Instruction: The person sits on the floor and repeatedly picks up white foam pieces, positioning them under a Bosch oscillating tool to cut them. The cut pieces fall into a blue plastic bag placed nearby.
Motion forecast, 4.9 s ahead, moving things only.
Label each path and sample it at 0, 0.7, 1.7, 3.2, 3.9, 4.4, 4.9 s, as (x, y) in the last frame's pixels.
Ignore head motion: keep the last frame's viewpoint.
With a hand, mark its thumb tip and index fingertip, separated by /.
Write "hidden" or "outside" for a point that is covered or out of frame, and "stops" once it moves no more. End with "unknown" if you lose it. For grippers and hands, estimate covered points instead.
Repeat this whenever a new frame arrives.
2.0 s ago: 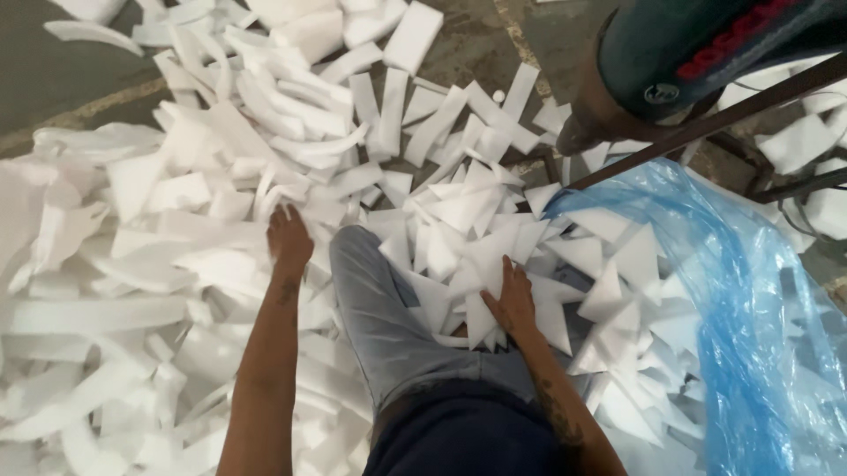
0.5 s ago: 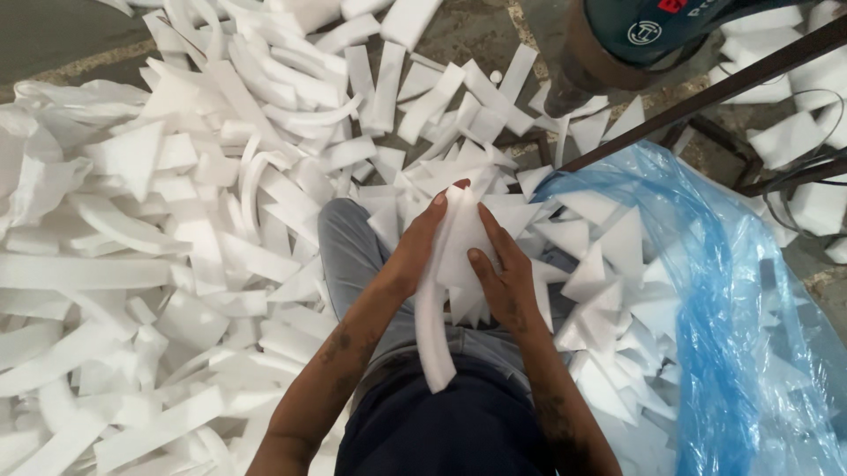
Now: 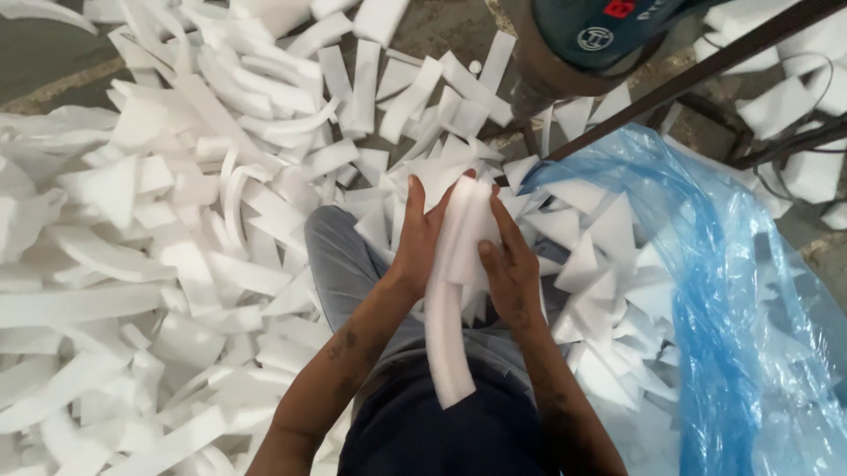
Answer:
curved white foam strip: (446, 291) (463, 214) (394, 237) (434, 291) (439, 294) (460, 251) (466, 216)
white foam triangle: (474, 238) (504, 181) (426, 266) (462, 318) (465, 324) (486, 292) (494, 251)
white foam triangle: hidden hidden hidden (472, 247) (479, 251) (495, 207) (506, 173)
left hand: (410, 180)/(476, 174) (449, 92)/(509, 83) (385, 186)/(406, 187) (446, 218)/(452, 180) (458, 225)/(466, 180) (437, 166)/(484, 140) (443, 118)/(496, 84)
right hand: (481, 241)/(496, 199) (515, 172)/(536, 131) (444, 279)/(430, 252) (486, 264)/(496, 216) (483, 268)/(505, 212) (500, 218)/(517, 168) (513, 172)/(536, 121)

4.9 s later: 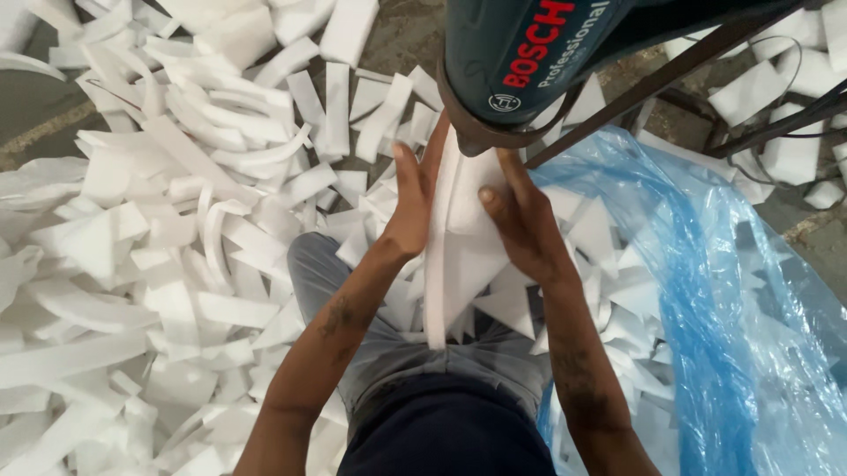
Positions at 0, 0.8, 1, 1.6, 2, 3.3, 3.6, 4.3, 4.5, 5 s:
curved white foam strip: (438, 238) (454, 202) (448, 163) (438, 274) (467, 290) (478, 265) (480, 192) (468, 285) (469, 280) (424, 250)
white foam triangle: (468, 271) (422, 246) (421, 190) (464, 241) (487, 272) (459, 259) (457, 185) (441, 262) (447, 253) (432, 263)
white foam triangle: (474, 192) (472, 235) (484, 217) (414, 304) (444, 309) (445, 300) (438, 232) (445, 312) (453, 314) (432, 236)
left hand: (399, 148)/(456, 104) (429, 261)/(403, 212) (450, 290)/(438, 270) (397, 269)/(397, 248) (442, 292)/(433, 254) (449, 249)/(456, 218) (446, 168)/(453, 134) (459, 298)/(467, 259) (454, 282)/(460, 243) (416, 245)/(408, 221)
right hand: (481, 190)/(500, 136) (486, 229)/(496, 206) (497, 235)/(493, 231) (497, 275)/(525, 229) (527, 262)/(539, 213) (496, 208)/(462, 189) (497, 127)/(461, 106) (494, 256)/(482, 208) (497, 243)/(483, 200) (450, 263)/(458, 227)

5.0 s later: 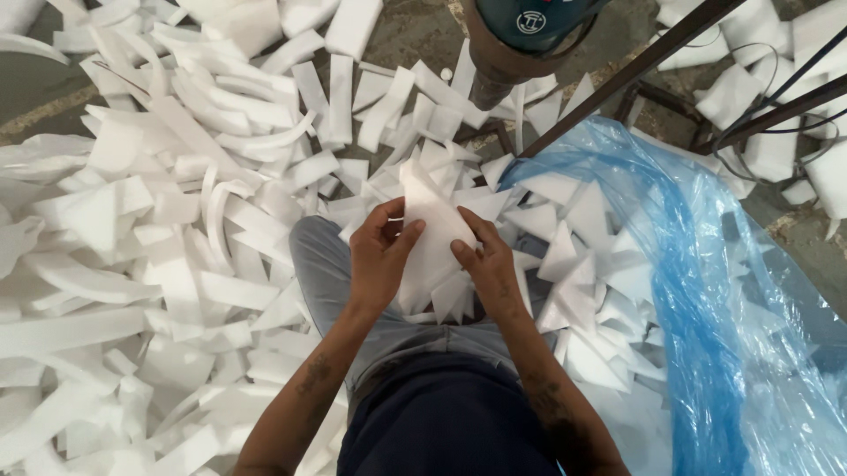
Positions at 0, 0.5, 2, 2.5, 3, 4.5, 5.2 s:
curved white foam strip: (426, 231) (457, 228) (491, 261) (485, 257) (484, 217) (445, 251) hidden
white foam triangle: (434, 245) (408, 255) (461, 290) (456, 287) (444, 249) (426, 281) hidden
white foam triangle: (434, 218) (431, 231) (481, 248) (477, 248) (461, 214) (449, 240) hidden
left hand: (419, 225)/(411, 203) (407, 236)/(413, 225) (467, 269)/(484, 226) (463, 263)/(477, 223) (453, 210)/(465, 172) (432, 242)/(420, 217) (359, 218)/(346, 214)
right hand: (451, 244)/(459, 212) (453, 298)/(440, 273) (524, 233)/(512, 204) (516, 229)/(505, 201) (507, 171)/(478, 155) (476, 274)/(470, 254) (590, 223)/(555, 191)

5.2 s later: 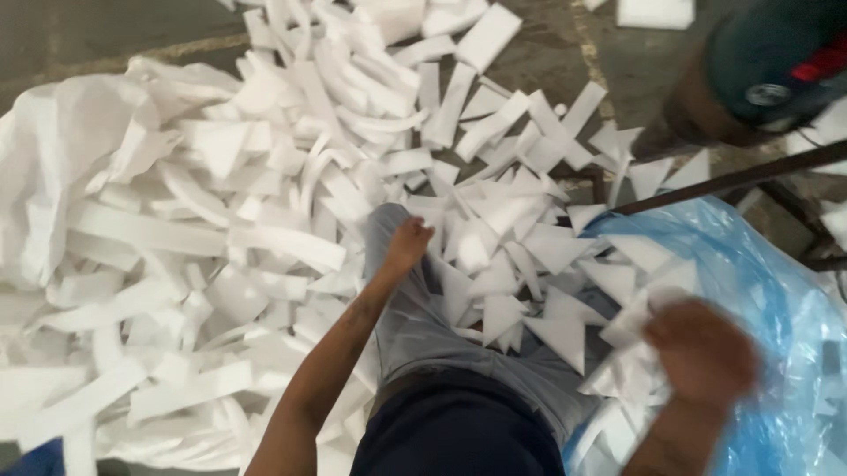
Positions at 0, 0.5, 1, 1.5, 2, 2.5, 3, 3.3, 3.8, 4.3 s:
curved white foam strip: hidden (343, 184) (480, 228) (503, 229) (481, 304) (493, 315) (487, 325) (506, 323) (537, 255) (501, 283)
white foam triangle: hidden (492, 309) (525, 281) (503, 295) (512, 294) (534, 285) (543, 289) (550, 284) (587, 223) (555, 249)
left hand: (438, 220)/(426, 212) (372, 193)/(321, 189) (454, 256)/(460, 231) (480, 238)/(497, 241) (498, 245)/(508, 223) (516, 257)/(531, 222) (527, 263)/(544, 231) (508, 241)/(550, 233) (531, 159)/(593, 158) (531, 237)/(560, 187)
right hand: (693, 302)/(661, 258) (494, 328)/(513, 305) (538, 298)/(544, 264) (523, 317)/(513, 263) (518, 301)/(531, 262) (544, 289)/(563, 253) (529, 313)/(572, 263) (543, 298)/(573, 254) (582, 231)/(619, 188) (529, 274)/(581, 222)

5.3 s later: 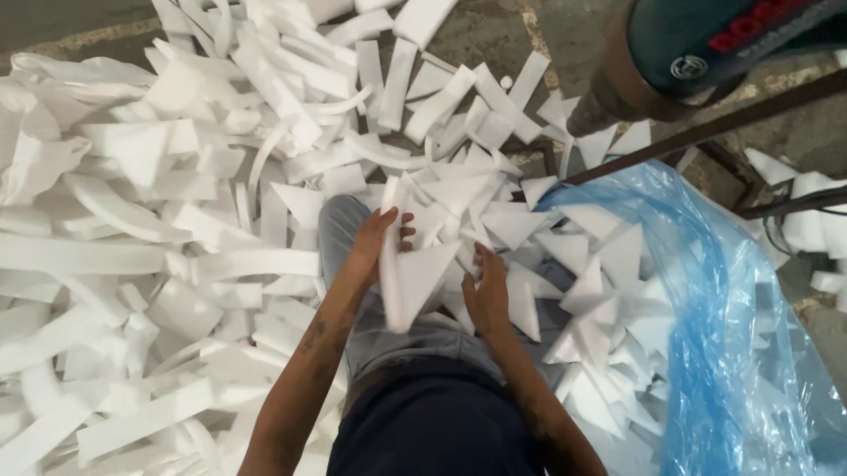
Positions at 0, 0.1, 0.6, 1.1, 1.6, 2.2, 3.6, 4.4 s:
curved white foam strip: (392, 254) (388, 256) (415, 270) (446, 285) (445, 304) (465, 290) (448, 300) (523, 187)
white foam triangle: (423, 275) (422, 282) (443, 291) (467, 319) (466, 333) (489, 327) (474, 323) (482, 168)
white foam triangle: hidden hidden (524, 249) (492, 258) (500, 266) (505, 258) (505, 257) (478, 231)
left hand: (393, 210)/(402, 208) (393, 210)/(408, 212) (430, 215)/(439, 197) (470, 232)/(482, 203) (482, 244)/(492, 210) (486, 231)/(497, 200) (510, 275)/(506, 196) (459, 233)/(457, 225)
right hand: (462, 277)/(470, 244) (450, 278)/(460, 249) (534, 267)/(545, 224) (499, 272)/(521, 228) (510, 283)/(527, 238) (510, 264)/(524, 221) (508, 269)/(530, 226) (501, 281)/(487, 273)

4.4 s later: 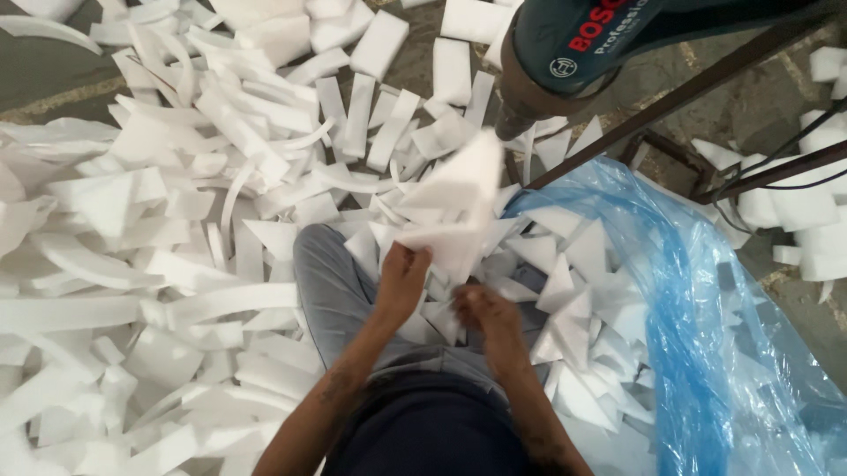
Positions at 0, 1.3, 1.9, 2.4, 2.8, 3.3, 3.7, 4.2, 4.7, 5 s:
curved white foam strip: (484, 198) (480, 297) (487, 289) (494, 205) (494, 210) (475, 279) (468, 271) (445, 275) (502, 296) (500, 303)
white foam triangle: (443, 185) (474, 277) (468, 280) (472, 198) (474, 203) (459, 254) (454, 276) (425, 300) (453, 319) (455, 326)
white foam triangle: (447, 246) (452, 326) (448, 318) (449, 238) (455, 244) (451, 312) (459, 291) (466, 270) (478, 288) (482, 291)
left hand: (428, 249)/(427, 242) (461, 284)/(469, 259) (460, 267)/(467, 249) (461, 177)/(467, 157) (466, 191)/(474, 169) (462, 286)/(475, 258) (452, 252)/(453, 233) (426, 273)/(446, 267) (453, 291)/(465, 256) (468, 306)/(481, 260)
right hand: (475, 291)/(461, 285) (510, 271)/(506, 225) (510, 252)/(489, 229) (519, 160)/(490, 139) (514, 170)/(496, 142) (520, 280)/(507, 208) (546, 248)/(506, 217) (499, 260)/(470, 233) (527, 263)/(514, 230) (529, 274)/(513, 237)

